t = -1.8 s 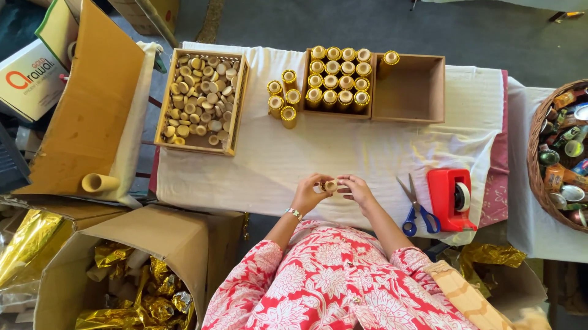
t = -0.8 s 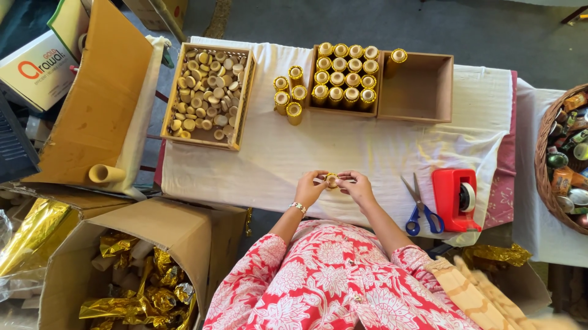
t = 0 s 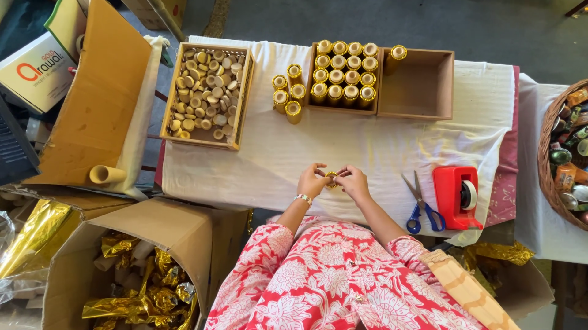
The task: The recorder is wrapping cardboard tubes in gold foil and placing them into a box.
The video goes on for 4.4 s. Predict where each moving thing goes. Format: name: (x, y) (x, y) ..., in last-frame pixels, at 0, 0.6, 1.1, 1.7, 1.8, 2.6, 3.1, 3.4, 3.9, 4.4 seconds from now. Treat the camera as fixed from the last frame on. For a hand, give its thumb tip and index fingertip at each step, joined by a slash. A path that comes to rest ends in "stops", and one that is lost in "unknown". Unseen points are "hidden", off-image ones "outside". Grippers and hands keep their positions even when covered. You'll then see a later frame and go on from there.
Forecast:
gold foil-wrapped tube: (332, 180) (332, 180) (336, 181) (371, 141) (387, 121) (398, 76) (399, 71) stops
round tan end cap: (332, 179) (332, 179) (334, 179) (377, 139) (394, 119) (400, 72) (402, 66) stops
left hand: (330, 179)/(325, 168) (332, 178)/(327, 172) (332, 177)/(321, 169) (314, 194)/(307, 175) (315, 195)/(307, 175) (315, 194)/(312, 182) (315, 193)/(311, 178) (316, 194)/(315, 188) (315, 193)/(308, 174) (118, 250)/(113, 249)
right hand: (336, 178)/(338, 175) (339, 174)/(340, 173) (332, 192)/(335, 171) (366, 146)/(382, 136) (382, 127)/(400, 117) (390, 83)/(409, 69) (383, 95)/(399, 81) (375, 118)/(377, 112) (341, 216)/(340, 177) (336, 217)/(339, 176)

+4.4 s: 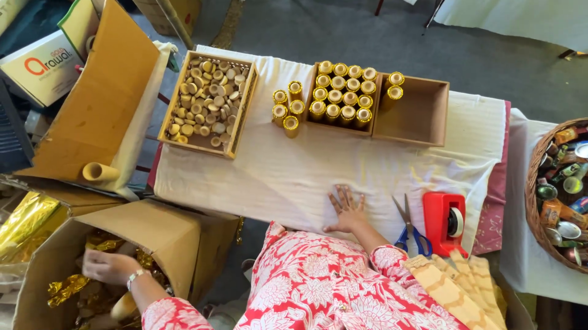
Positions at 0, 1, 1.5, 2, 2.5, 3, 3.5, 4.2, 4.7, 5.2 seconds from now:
cardboard tube: hidden hidden (104, 232) (325, 191) (328, 203) (332, 196) (333, 193) (334, 193) (334, 192) (311, 204)
gold foil sheet with silver back: hidden hidden hidden hidden hidden hidden hidden (79, 277) (199, 194) (300, 196)
left hand: (100, 250)/(96, 249) (142, 279)/(121, 287) (110, 250)/(86, 241) (304, 196)/(309, 189) (315, 202)/(322, 199) (150, 215)/(139, 211) (156, 256)/(146, 261) (92, 269)/(86, 280) (184, 204)/(203, 195) (298, 196)/(296, 192)
right hand: (323, 233)/(329, 192) (321, 231)/(328, 190) (325, 230)/(330, 190) (346, 185)/(339, 183) (320, 217)/(323, 193) (328, 203)/(328, 189) (331, 200)/(331, 184) (332, 203)/(332, 186) (329, 201)/(331, 180) (311, 214)/(310, 193)

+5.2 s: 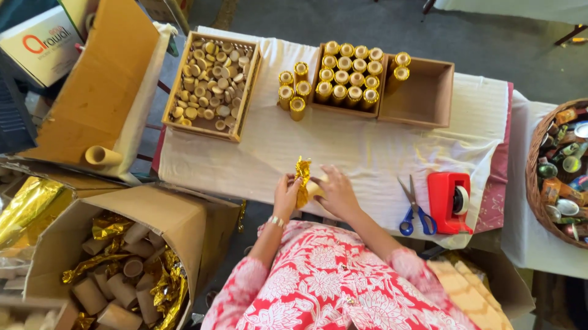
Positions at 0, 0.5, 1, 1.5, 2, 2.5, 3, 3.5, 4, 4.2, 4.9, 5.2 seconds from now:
cardboard tube: (315, 188) (323, 178) (341, 174) (346, 170) (346, 170) (346, 170) (346, 170) (346, 170) (346, 170) (346, 170) (346, 170) hidden
gold foil sheet with silver back: (302, 181) (300, 187) (311, 186) (320, 185) (318, 182) (325, 190) (329, 191) (332, 183) (330, 187) (331, 184) (336, 180) (336, 180)
left hand: (301, 181)/(299, 177) (297, 183)/(298, 183) (305, 181)/(307, 180) (314, 178)/(316, 181) (311, 177)/(314, 180) (319, 183)/(324, 174) (322, 186)/(320, 184) (321, 185)/(319, 182) (321, 185)/(310, 181) (318, 187)/(313, 179) (329, 194)/(329, 189) (331, 196)/(331, 192)
right hand: (315, 198)/(313, 178) (329, 190)/(331, 174) (347, 175)/(351, 170) (329, 182)/(335, 179) (328, 178)/(332, 169) (328, 182)/(329, 178) (329, 183)/(331, 181) (342, 177)/(345, 175) (333, 180)/(341, 179) (338, 177)/(344, 175) (334, 181)/(344, 167) (335, 183)/(343, 165)

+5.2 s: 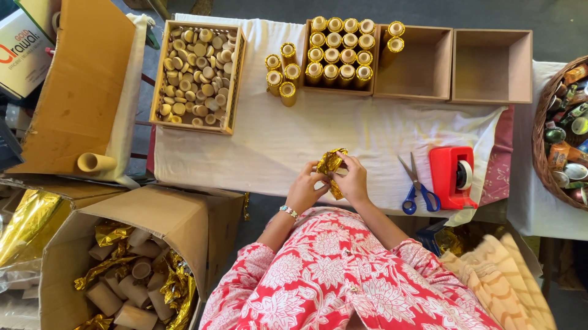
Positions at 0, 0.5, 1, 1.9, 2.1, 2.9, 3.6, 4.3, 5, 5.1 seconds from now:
cardboard tube: hidden hidden hidden (343, 163) (346, 163) (358, 152) (352, 147) (348, 149) (337, 156) (333, 160)
gold foil sheet with silver back: (332, 169) (334, 169) (327, 172) (301, 172) (278, 174) (334, 176) (307, 153) (341, 150) stops
left hand: (328, 186)/(327, 181) (325, 183)/(324, 180) (312, 181)/(314, 166) (276, 173)/(274, 156) (283, 169)/(277, 158) (330, 153)/(337, 147) (304, 183)/(314, 162) (335, 186)/(339, 161) (312, 185)/(318, 158) (314, 183)/(318, 156)
right hand: (331, 172)/(338, 152) (339, 169)/(342, 152) (327, 173)/(347, 151) (341, 171)/(344, 158) (342, 168)/(351, 158) (367, 147)/(352, 147) (362, 153)/(353, 154) (341, 167)/(341, 151) (334, 173)/(340, 154) (335, 176)/(335, 157)

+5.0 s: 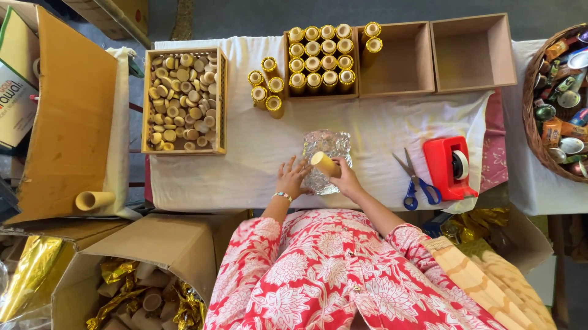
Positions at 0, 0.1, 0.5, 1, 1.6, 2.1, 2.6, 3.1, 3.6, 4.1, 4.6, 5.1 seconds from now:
cardboard tube: (326, 165) (323, 169) (322, 178) (321, 180) (320, 181) (320, 179) stops
left hand: (309, 193)/(312, 166) (311, 191)/(311, 164) (308, 199)/(310, 159) (307, 200)/(309, 172) (308, 195)/(311, 177) (307, 189)/(310, 175) (308, 187)/(309, 172) (308, 185)/(308, 169) (308, 184)/(307, 172) (308, 182)/(307, 172) stops
right hand: (329, 179)/(332, 160) (331, 181)/(328, 163) (332, 187)/(326, 168) (330, 188)/(325, 171) (329, 190)/(324, 172) (327, 197)/(325, 172) (332, 189)/(326, 170) (331, 184)/(330, 168) (332, 181)/(329, 165) (342, 173)/(341, 167) (332, 183)/(328, 176) (331, 177)/(325, 170)

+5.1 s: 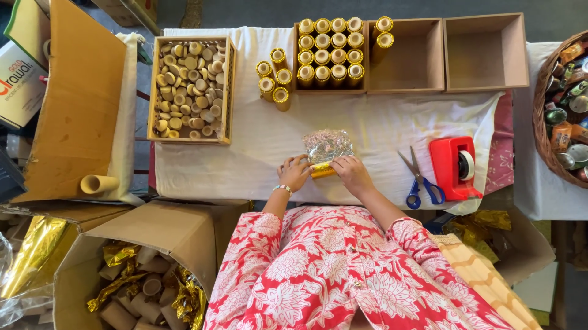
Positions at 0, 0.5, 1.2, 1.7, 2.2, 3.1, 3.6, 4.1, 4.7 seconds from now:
gold foil sheet with silver back: (328, 152) (327, 152) (329, 162) (329, 162) (332, 160) (329, 163) (328, 169) (326, 167) (327, 164)
left hand: (312, 170)/(313, 166) (313, 177)/(309, 159) (317, 185)/(316, 173) (317, 178)/(316, 169) (305, 163)/(310, 157) (318, 179)/(317, 165) (321, 182)/(318, 168) (319, 179)/(318, 164) (319, 174)/(320, 159)

